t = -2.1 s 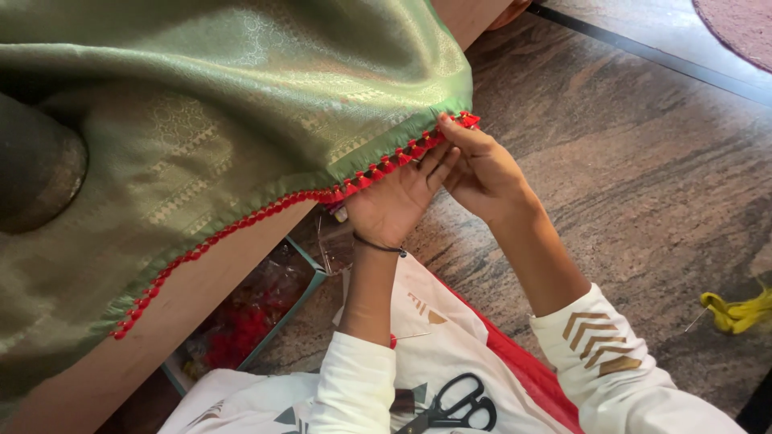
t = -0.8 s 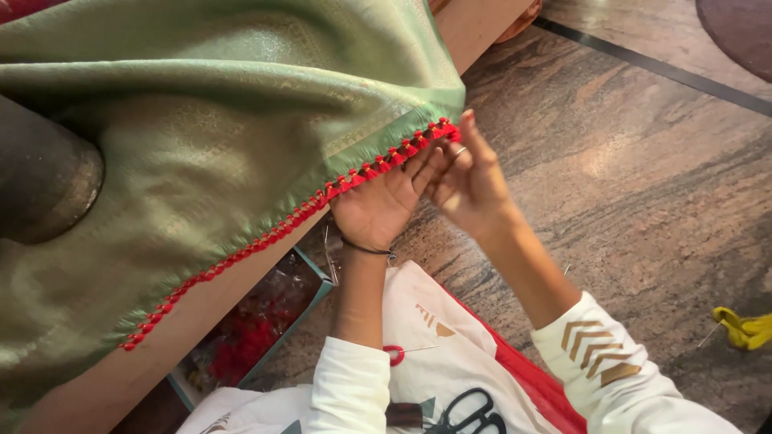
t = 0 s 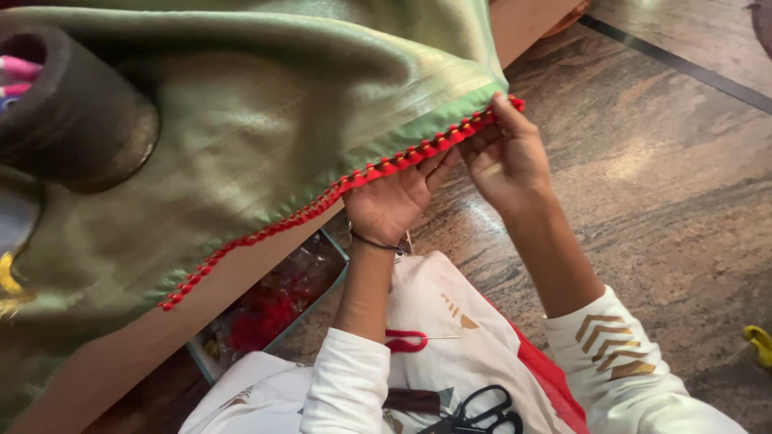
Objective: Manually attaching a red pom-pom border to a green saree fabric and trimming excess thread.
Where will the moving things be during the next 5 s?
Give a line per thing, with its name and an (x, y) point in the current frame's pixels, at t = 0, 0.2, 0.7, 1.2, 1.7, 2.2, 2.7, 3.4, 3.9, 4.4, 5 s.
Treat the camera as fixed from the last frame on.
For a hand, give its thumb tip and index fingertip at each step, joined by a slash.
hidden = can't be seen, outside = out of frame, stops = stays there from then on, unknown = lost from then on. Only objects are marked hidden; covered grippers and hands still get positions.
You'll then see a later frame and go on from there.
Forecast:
green saree with red pom-pom border: (271, 133) (271, 137) (258, 133) (251, 137) (250, 136) (252, 140) (254, 140) (260, 148) (275, 146) (281, 149) (256, 151)
black-handled scissors: (458, 422) (458, 422) (458, 422) (458, 422) (458, 422) (458, 422) (458, 422) (458, 422) (483, 413) (515, 316) (491, 243)
left hand: (352, 145)/(405, 109) (341, 148)/(394, 114) (317, 166)/(364, 132) (317, 169)/(363, 140) (324, 169)/(375, 138) (388, 174)/(401, 164) (405, 180)/(411, 183) (365, 176)/(383, 170) (387, 186)/(384, 177) (394, 203)/(391, 189) (377, 202)/(370, 181)
right hand: (501, 96)/(483, 96) (511, 93)/(494, 91) (531, 86)/(512, 82) (474, 115)/(449, 123) (449, 118)/(437, 116) (455, 124)/(443, 123) (456, 116)/(450, 120) (437, 283)/(436, 283) (521, 414)/(516, 408) (538, 344)/(544, 332) (540, 271)/(570, 251)

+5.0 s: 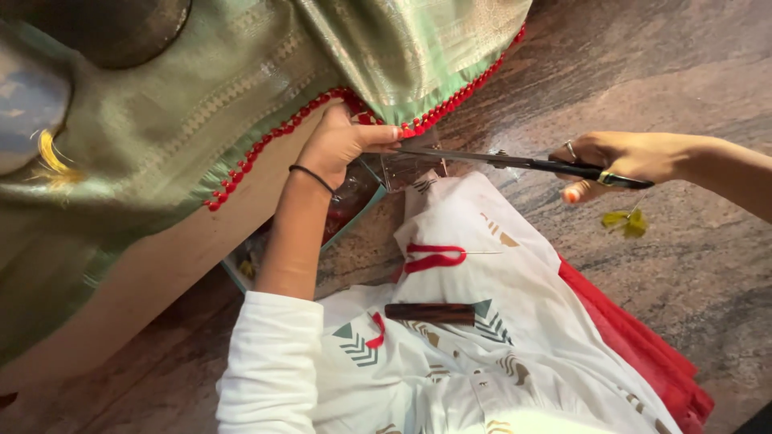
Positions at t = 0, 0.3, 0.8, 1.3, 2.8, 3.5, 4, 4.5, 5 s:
black-handled scissors: (516, 162) (513, 158) (511, 152) (510, 151) (510, 150) (512, 148) (513, 147) (516, 149) (509, 145)
left hand: (393, 127)/(386, 107) (388, 130)/(391, 122) (384, 130)/(390, 132) (391, 130)/(395, 129) (392, 130)/(396, 126) stops
right hand: (563, 201)/(595, 183) (554, 195)/(592, 179) (554, 184)/(576, 161) (550, 186)/(588, 169) (551, 181)/(585, 165) (548, 182)/(582, 165) (548, 183)/(579, 160) (555, 182)/(597, 164) (543, 179)/(568, 160)

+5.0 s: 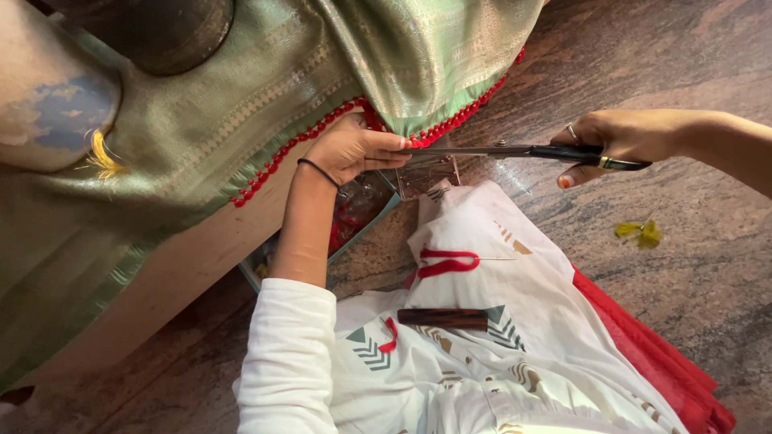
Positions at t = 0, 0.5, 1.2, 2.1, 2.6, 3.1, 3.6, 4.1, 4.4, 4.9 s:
right hand: (554, 187)/(578, 168) (563, 196)/(603, 182) (549, 184)/(576, 167) (562, 193)/(595, 177) (554, 191)/(594, 174) (555, 196)/(585, 177) (558, 190)/(593, 176) (564, 199)/(591, 179) (563, 196)/(602, 185) (565, 195)/(588, 175)

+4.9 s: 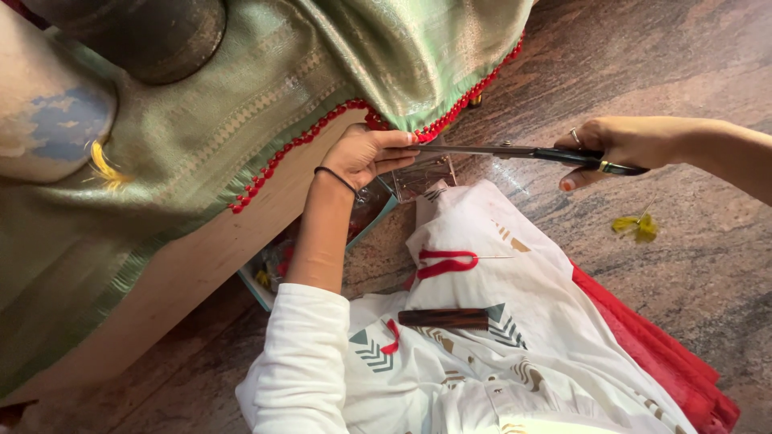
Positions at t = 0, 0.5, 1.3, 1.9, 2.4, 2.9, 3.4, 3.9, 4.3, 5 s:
green saree with red pom-pom border: (283, 76) (282, 77) (283, 77) (279, 77) (267, 78) (252, 100) (242, 109) (229, 100) (228, 107) (228, 110)
black-handled scissors: (523, 152) (527, 162) (528, 161) (516, 369) (472, 382) stops
left hand: (406, 134)/(409, 134) (406, 134)/(410, 135) (411, 135)/(414, 132) (402, 157)/(410, 156) (390, 214)/(397, 215) (361, 235)/(374, 233) (333, 248)/(346, 248) (405, 245)/(384, 247) (345, 238)/(339, 234) (349, 219)/(338, 226)
right hand: (560, 188)/(582, 168) (566, 195)/(590, 179) (564, 197)/(598, 183) (571, 376)/(551, 364) (403, 209)/(396, 202) (375, 238)/(370, 228) (336, 237)/(334, 251) (360, 256)/(369, 231) (337, 249)/(334, 247) (373, 235)/(363, 224)

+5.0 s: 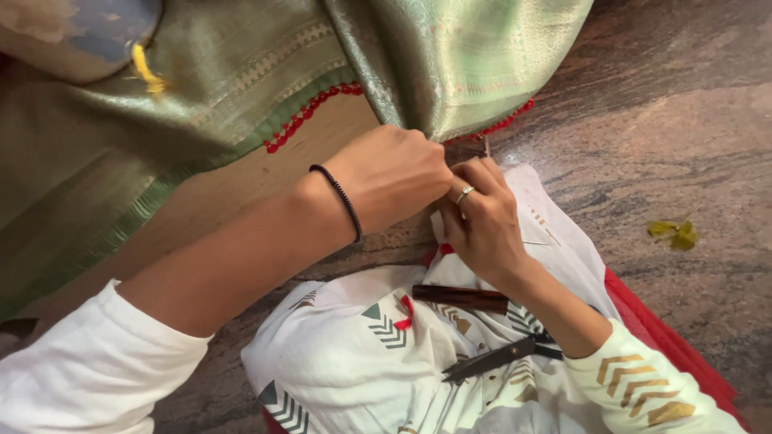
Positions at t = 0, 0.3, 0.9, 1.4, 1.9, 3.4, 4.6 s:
green saree with red pom-pom border: (320, 51) (326, 57) (339, 50) (292, 4) (291, 2) (282, 13) (289, 5)
black-handled scissors: (526, 347) (526, 347) (526, 347) (536, 360) (563, 194) (542, 161) (550, 154)
left hand: (421, 184)/(408, 189) (439, 185)/(426, 193) (421, 175)/(404, 182) (407, 74)/(426, 73) (405, 58)/(420, 52) (405, 68)/(423, 65) (395, 72)/(410, 68)
right hand: (444, 203)/(438, 190) (451, 206)/(447, 187) (529, 317)/(533, 315) (598, 367)/(572, 353) (553, 266)/(576, 263) (525, 245)/(561, 232) (519, 238)/(552, 221)

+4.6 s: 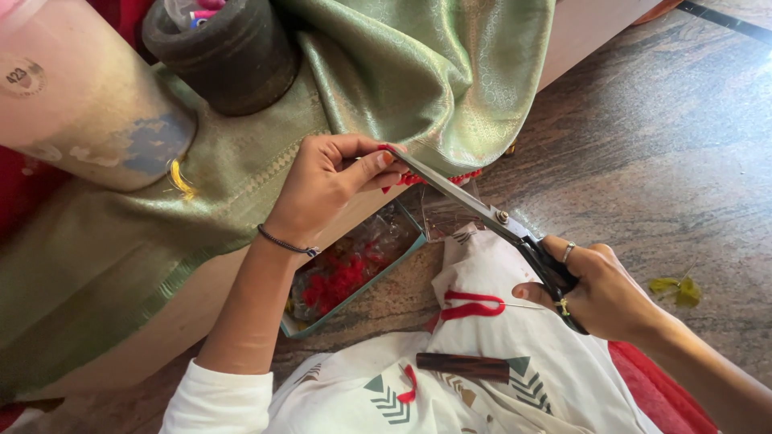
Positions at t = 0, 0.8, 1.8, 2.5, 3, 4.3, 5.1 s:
black-handled scissors: (513, 229) (510, 227) (519, 222) (514, 217) (513, 213) (517, 207) (535, 409)
left hand: (387, 158)/(400, 153) (388, 162)/(402, 160) (382, 149)/(393, 145) (392, 159)/(403, 156) (389, 160)/(403, 158) (390, 170)/(401, 170) (373, 173)/(385, 137)
right hand: (512, 289)/(540, 271) (520, 284)/(546, 270) (528, 279)/(549, 276) (521, 285)/(556, 263) (523, 276)/(559, 259) (531, 269)/(573, 250) outside/(565, 401)

